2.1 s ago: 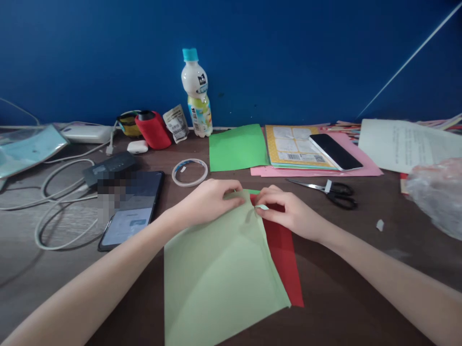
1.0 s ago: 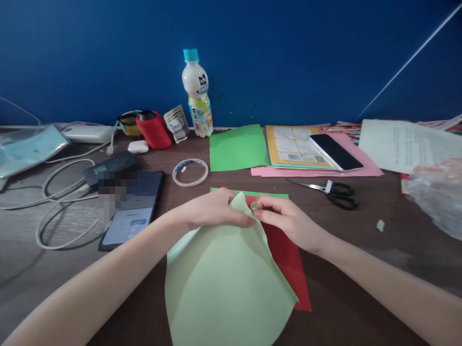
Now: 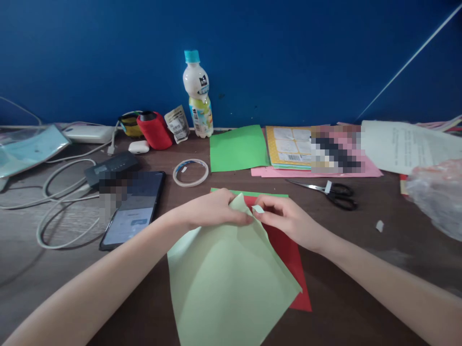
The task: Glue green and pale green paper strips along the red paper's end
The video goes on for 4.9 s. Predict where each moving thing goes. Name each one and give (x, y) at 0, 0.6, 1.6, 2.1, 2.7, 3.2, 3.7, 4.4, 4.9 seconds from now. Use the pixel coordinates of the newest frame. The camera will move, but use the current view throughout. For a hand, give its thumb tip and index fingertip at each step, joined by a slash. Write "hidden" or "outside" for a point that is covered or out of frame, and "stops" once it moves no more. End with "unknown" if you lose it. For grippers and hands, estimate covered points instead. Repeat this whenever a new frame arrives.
pale green paper sheet: (231, 274) (231, 276) (239, 274) (234, 270) (230, 268) (229, 265) (226, 263) stops
pale green paper strip: (258, 210) (254, 215) (252, 206) (255, 203) (256, 202) (258, 198) (261, 193) (249, 194) (249, 197)
left hand: (252, 220)/(250, 222) (252, 219)/(248, 218) (252, 215)/(246, 218) (250, 213)/(246, 215) (248, 210)/(244, 212) (245, 207)/(241, 210) (246, 204)/(238, 207) (246, 204)/(235, 206) (244, 201)/(234, 203)

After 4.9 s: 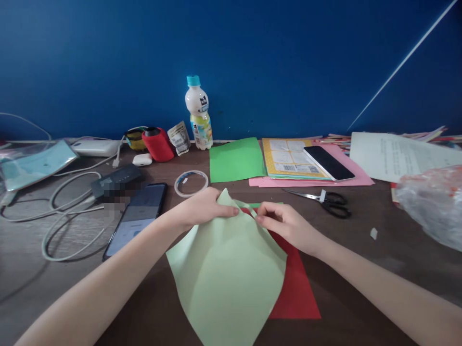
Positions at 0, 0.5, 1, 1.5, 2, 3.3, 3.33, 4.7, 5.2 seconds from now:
pale green paper sheet: (227, 269) (222, 267) (220, 267) (219, 267) (215, 267) (211, 260) (211, 260) (222, 270) (300, 285)
pale green paper strip: (248, 208) (253, 207) (253, 206) (255, 207) (252, 209) (257, 204) (256, 204) (246, 203) (241, 248)
left hand: (242, 211)/(234, 213) (240, 209)/(233, 213) (237, 209)/(231, 210) (235, 210)/(228, 212) (233, 207)/(227, 209) (226, 202)/(218, 199) (226, 202)/(217, 199) (247, 207)/(247, 208) (256, 215)/(253, 219)
right hand: (255, 218)/(265, 227) (254, 222)/(265, 227) (254, 220)/(264, 227) (255, 214)/(267, 225) (251, 224)/(262, 227) (252, 221)/(261, 226) (252, 221)/(261, 225) (254, 216)/(257, 214) (262, 213)/(263, 224)

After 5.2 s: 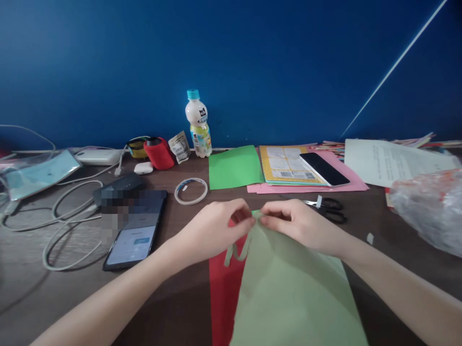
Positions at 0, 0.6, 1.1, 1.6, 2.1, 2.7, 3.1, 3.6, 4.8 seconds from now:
pale green paper sheet: (296, 290) (306, 296) (302, 297) (298, 297) (292, 294) (287, 293) (285, 293) (281, 292) hidden
pale green paper strip: (239, 255) (247, 273) (243, 265) (241, 264) (241, 263) (240, 261) (240, 259) (238, 254) (222, 211)
left hand: (254, 221)/(251, 226) (246, 235)/(247, 246) (249, 229)/(249, 239) (248, 228)/(245, 238) (248, 228)/(246, 238) (249, 231)/(251, 241) (249, 235)/(252, 243) (250, 231)/(253, 239) (220, 191)/(217, 195)
right hand: (259, 219)/(260, 230) (265, 237)/(271, 249) (262, 230)/(265, 242) (261, 231)/(259, 241) (260, 234)/(260, 240) (261, 235)/(261, 240) (259, 238)/(257, 240) (260, 236)/(261, 240) unknown

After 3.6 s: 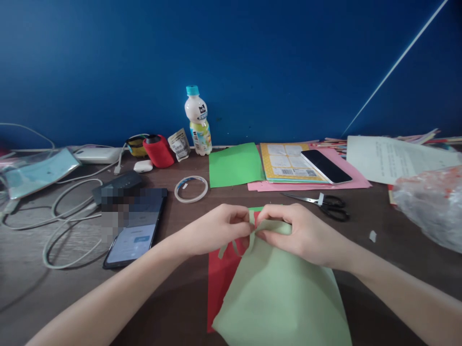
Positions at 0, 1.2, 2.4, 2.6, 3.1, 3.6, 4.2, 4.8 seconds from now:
pale green paper sheet: (284, 291) hidden (282, 180) stops
pale green paper strip: (239, 253) (222, 208) (255, 217) (253, 222) (253, 223) (256, 227) stops
red paper with green edge: (220, 277) (220, 277) (263, 268) (264, 265) stops
white tape roll: (191, 189) (191, 189) (191, 189) (191, 189) (191, 189) (196, 188) (241, 187) (233, 193)
left hand: (251, 229)/(254, 237) (220, 188)/(217, 192) (224, 216)/(229, 219) (219, 218)/(226, 218) (212, 220)/(223, 213) (195, 198)/(198, 200) (241, 200)/(243, 196) (246, 212)/(244, 203)

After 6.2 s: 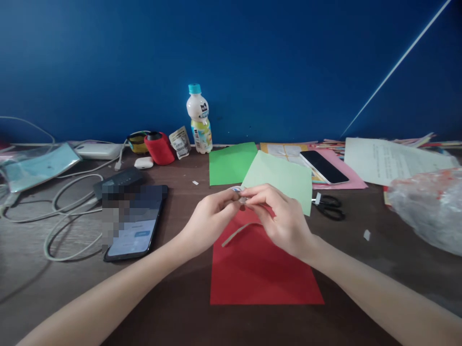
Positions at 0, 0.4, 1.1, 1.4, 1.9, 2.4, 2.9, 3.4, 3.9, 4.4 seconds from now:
pale green paper strip: (248, 226) (248, 226) (248, 217) (240, 215) (237, 219) (237, 220) (237, 220) (240, 216) stops
white tape roll: (238, 195) (206, 187) (197, 193) stops
left hand: (232, 202)/(239, 211) (209, 194)/(207, 200) (241, 221)/(241, 227) (241, 214)/(243, 220) (242, 218)/(245, 219) (240, 220)/(247, 219) (241, 220)/(246, 218) (241, 218)/(237, 209) (235, 214)/(234, 203) (233, 214)/(236, 205)
right hand: (255, 202)/(252, 206) (249, 232)/(240, 220) (259, 210)/(252, 203) (247, 207)/(249, 210) (241, 215)/(243, 220) (243, 215)/(245, 220) (243, 213)/(246, 218) (243, 211)/(245, 216) (250, 214)/(234, 201) (248, 215)/(241, 215)

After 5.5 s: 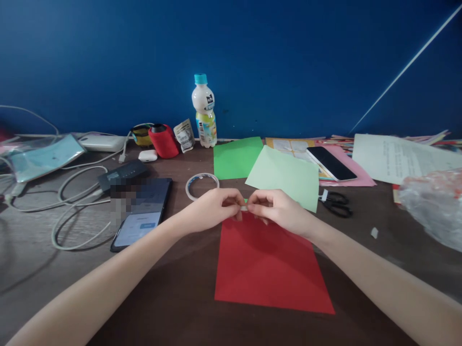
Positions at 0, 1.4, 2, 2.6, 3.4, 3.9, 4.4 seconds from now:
pale green paper strip: (245, 208) (260, 211) stops
white tape roll: (202, 186) (228, 180) (244, 183) (235, 182) (227, 174) (241, 191) (243, 194)
left hand: (241, 209)/(245, 212) (224, 186)/(225, 188) (247, 199)/(245, 205) (248, 200)/(245, 203) (240, 187)/(240, 189) (239, 190)/(249, 188) (241, 194)/(251, 193)
right hand: (247, 208)/(250, 214) (262, 188)/(249, 176) (267, 185)/(257, 165) (259, 199)/(246, 182) (257, 193)/(251, 189) (258, 195)/(265, 201) (256, 196)/(267, 197)

